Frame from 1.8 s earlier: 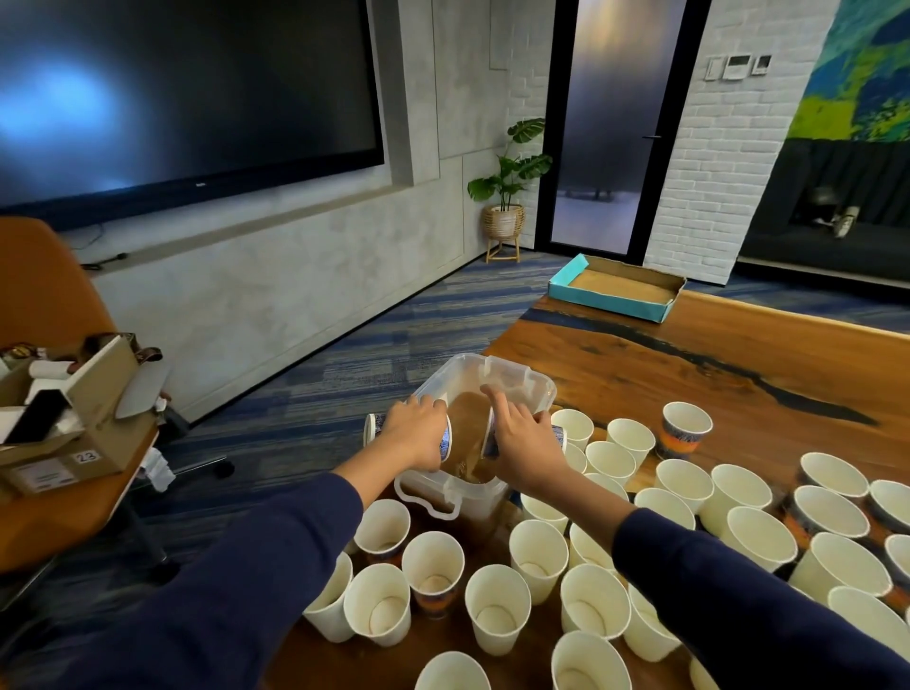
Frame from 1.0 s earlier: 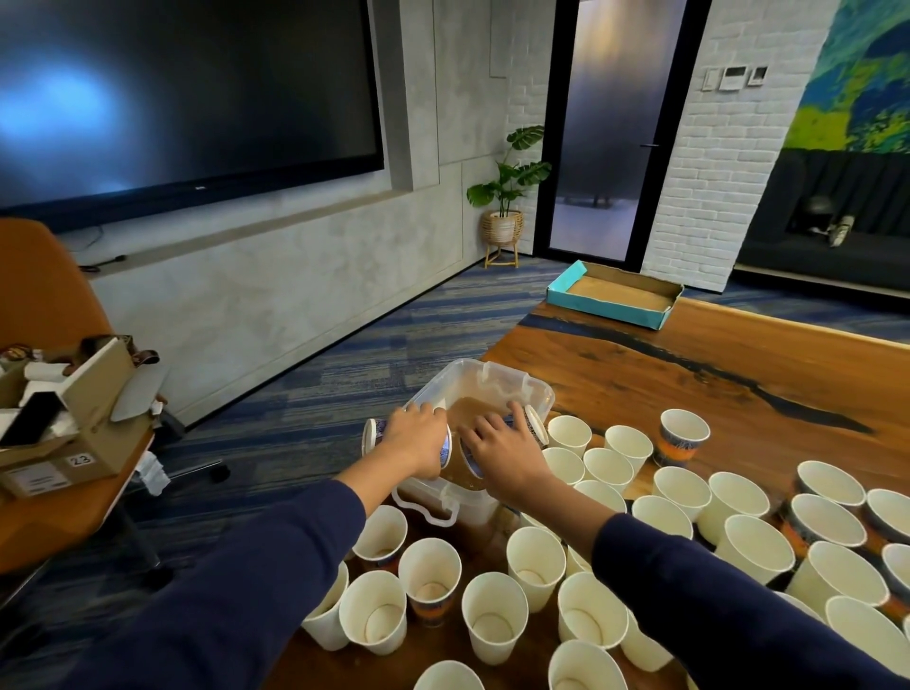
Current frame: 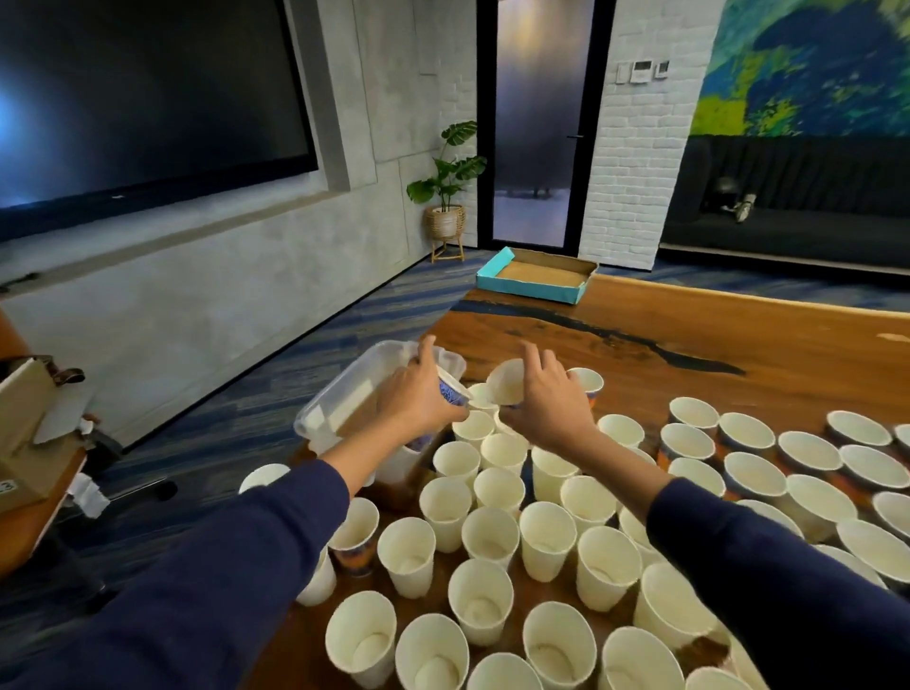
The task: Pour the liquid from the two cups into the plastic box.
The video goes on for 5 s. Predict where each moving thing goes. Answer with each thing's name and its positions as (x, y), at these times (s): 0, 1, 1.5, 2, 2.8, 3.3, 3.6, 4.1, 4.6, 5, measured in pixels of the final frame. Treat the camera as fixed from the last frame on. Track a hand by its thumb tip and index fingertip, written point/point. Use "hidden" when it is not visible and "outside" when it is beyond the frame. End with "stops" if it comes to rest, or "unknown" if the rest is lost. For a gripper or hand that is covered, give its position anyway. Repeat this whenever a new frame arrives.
blue and orange paper cup: (438, 398) outside outside (879, 568) stops
blue and orange paper cup: (515, 391) outside outside outside outside stops
blue and orange paper cup: hidden outside outside outside outside outside outside (848, 376) (504, 358) (362, 398)
blue and orange paper cup: hidden outside outside outside outside outside outside outside (582, 370) (449, 384)
left hand: (469, 407)/(432, 328) outside outside outside outside outside outside (900, 353)/(803, 332) (534, 342)/(490, 326) (403, 390)/(362, 371)
right hand: (493, 404)/(513, 337) outside outside outside outside outside outside outside (552, 361)/(596, 324) (421, 394)/(451, 350)

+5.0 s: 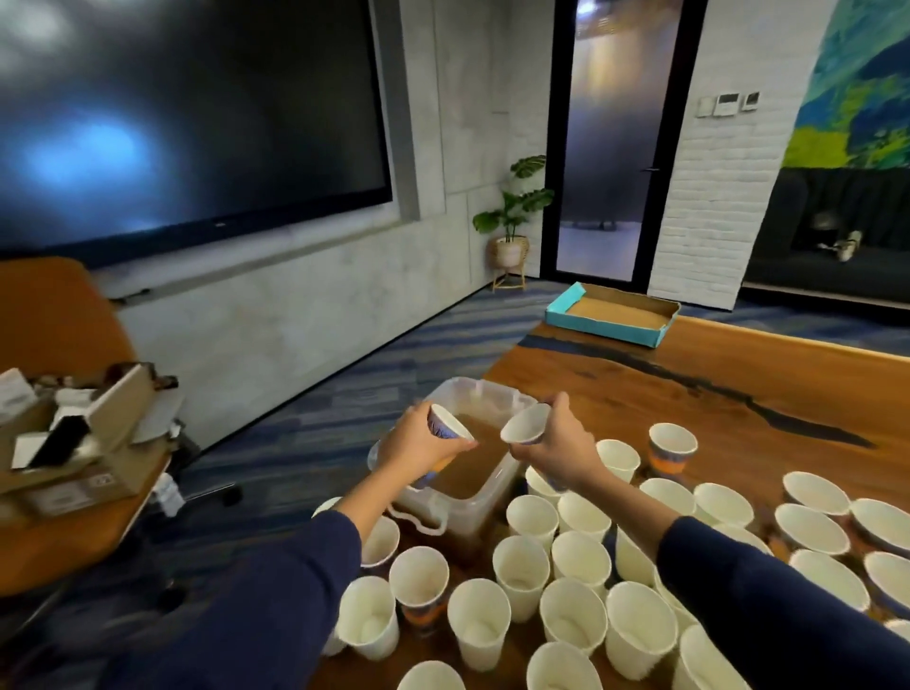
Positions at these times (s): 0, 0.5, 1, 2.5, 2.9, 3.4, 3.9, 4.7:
blue and orange paper cup: (439, 442) (404, 433) (408, 427) (413, 410) (566, 424) outside outside outside
blue and orange paper cup: (535, 438) (515, 434) (526, 430) (525, 418) (675, 456) outside outside outside
left hand: (484, 440)/(440, 413) (445, 445)/(419, 407) (445, 446)/(428, 396) (454, 418)/(413, 373) (599, 438)/(551, 365) outside outside outside
right hand: (504, 446)/(536, 400) (481, 443)/(503, 391) (484, 438)/(489, 392) (487, 425)/(497, 371) (638, 464)/(681, 395) outside outside outside

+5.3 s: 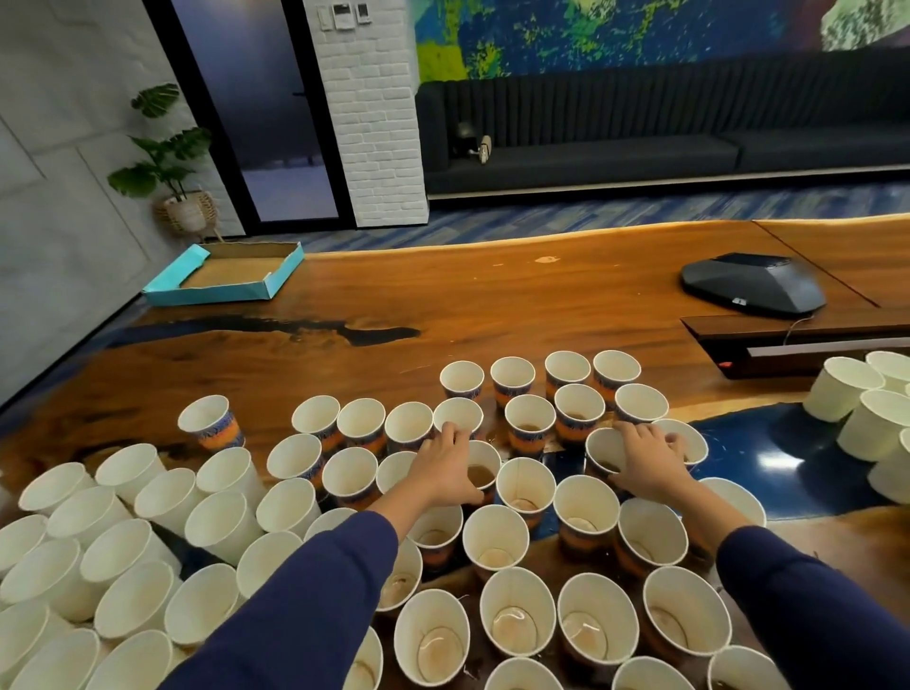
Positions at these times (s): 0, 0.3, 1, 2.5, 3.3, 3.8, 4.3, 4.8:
blue and orange paper cup: (478, 472) (479, 472) (432, 404) outside outside outside outside outside
blue and orange paper cup: (607, 460) (605, 454) (536, 386) outside outside outside outside outside
left hand: (485, 490)/(474, 424) (489, 486)/(476, 424) (452, 405)/(411, 364) outside outside outside outside outside
right hand: (602, 468)/(612, 418) (596, 463)/(614, 416) (516, 395)/(556, 342) outside outside outside outside outside

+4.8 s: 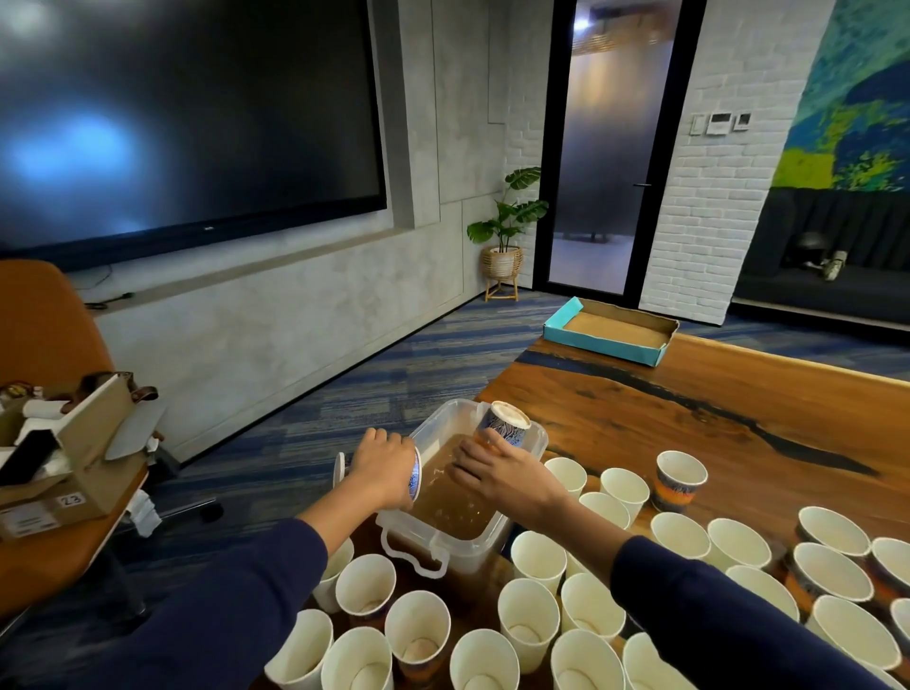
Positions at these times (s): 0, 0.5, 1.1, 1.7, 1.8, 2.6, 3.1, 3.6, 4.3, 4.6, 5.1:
blue and orange paper cup: (378, 474) (377, 459) (459, 478) outside outside outside outside stops
blue and orange paper cup: (493, 435) (499, 432) (592, 474) outside outside outside outside stops
left hand: (416, 494)/(410, 434) (415, 477)/(411, 416) (509, 484)/(469, 424) outside outside outside outside outside outside outside outside
right hand: (521, 520)/(474, 477) (486, 472)/(446, 438) (565, 487)/(577, 407) outside outside outside outside outside outside outside outside

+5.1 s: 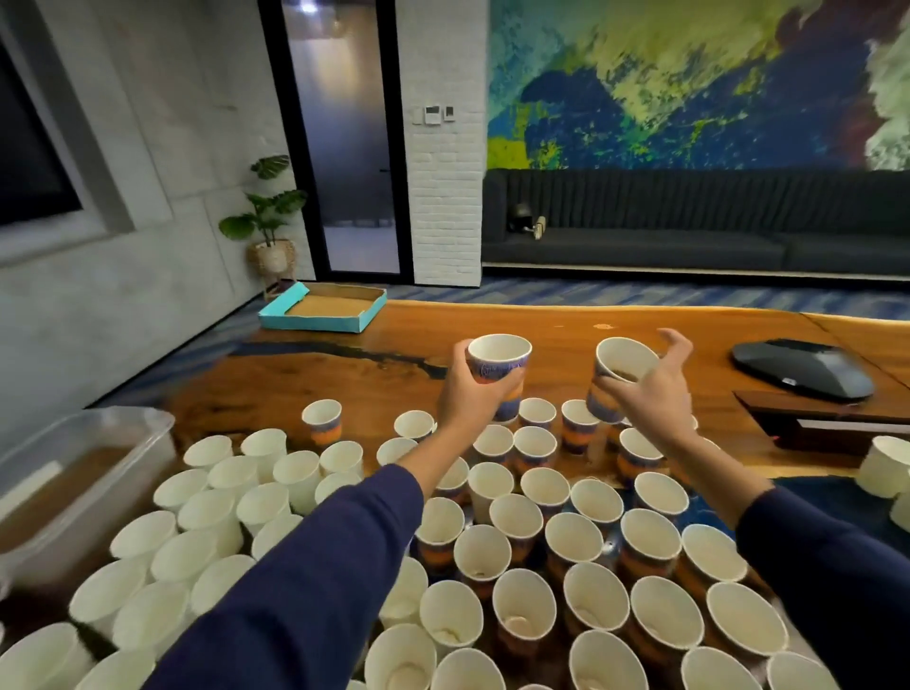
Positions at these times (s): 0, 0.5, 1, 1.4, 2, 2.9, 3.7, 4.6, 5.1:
blue and orange paper cup: (498, 374) (195, 390) outside outside outside outside outside outside (303, 412)
blue and orange paper cup: (619, 378) (328, 381) (108, 432) (73, 452) (84, 449) (75, 433) (38, 400) (162, 408) (442, 412)
left hand: (518, 368)/(473, 338) (228, 379)/(181, 352) (19, 449)/outside outside outside outside outside (47, 446)/(5, 391) (345, 419)/(316, 361)
right hand: (589, 376)/(655, 327) (304, 372)/(364, 322) (72, 435)/(131, 361) (31, 469)/(78, 384) (60, 472)/(65, 394) (41, 470)/outside (76, 465)/outside (135, 420)/(175, 350) (421, 425)/(444, 358)

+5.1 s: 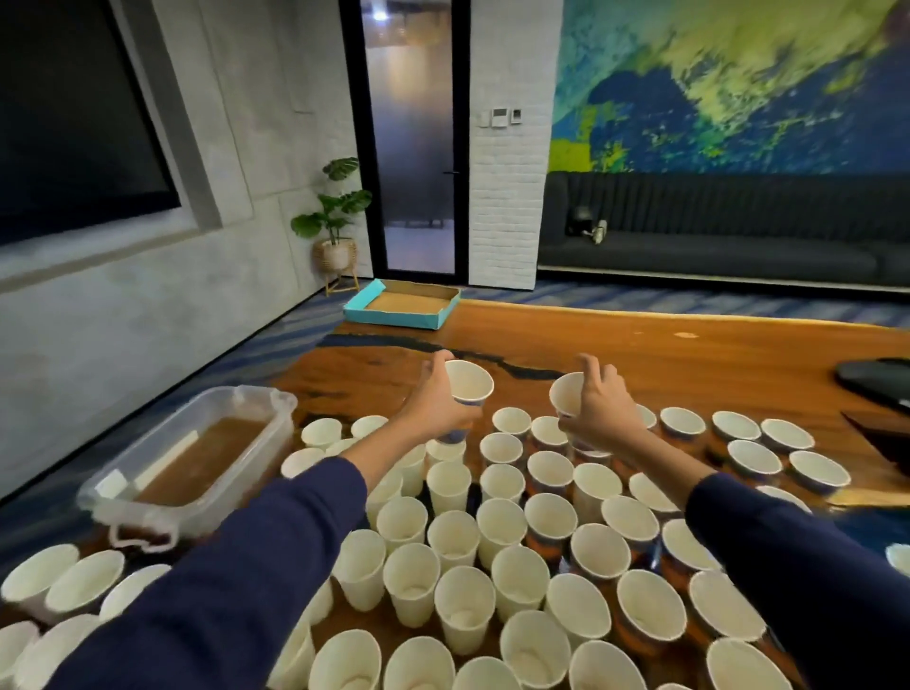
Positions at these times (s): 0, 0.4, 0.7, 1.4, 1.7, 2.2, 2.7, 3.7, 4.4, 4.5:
blue and orange paper cup: (461, 398) (664, 411) (724, 421) (725, 468) (719, 462) (719, 462) (719, 462) hidden hidden hidden
blue and orange paper cup: (577, 408) (770, 436) (829, 459) (827, 522) (839, 535) (839, 535) (839, 535) hidden hidden hidden
blue and orange paper cup: hidden hidden (754, 466) (754, 466) (754, 466) (752, 466) (755, 460) (605, 359) (221, 403) (184, 418)
blue and orange paper cup: hidden (830, 469) (830, 469) (830, 469) (830, 469) (813, 474) (818, 459) (670, 339) (282, 371) (258, 381)
left hand: (483, 409)/(453, 353) (664, 430)/(629, 380) (718, 449)/(685, 401) (728, 495)/(684, 441) (749, 474)/(711, 427) (773, 482)/(728, 441) (778, 466)/(738, 439) (619, 345)/(579, 318) (244, 386)/(212, 371) (214, 403)/(185, 390)
right hand: (552, 420)/(574, 356) (737, 440)/(771, 388) (789, 458)/(841, 422) (807, 525)/(829, 476) (804, 476)/(835, 445) (790, 479)/(832, 459) (796, 470)/(833, 448) (632, 340)/(674, 309) (251, 377)/(300, 329) (231, 389)/(276, 341)

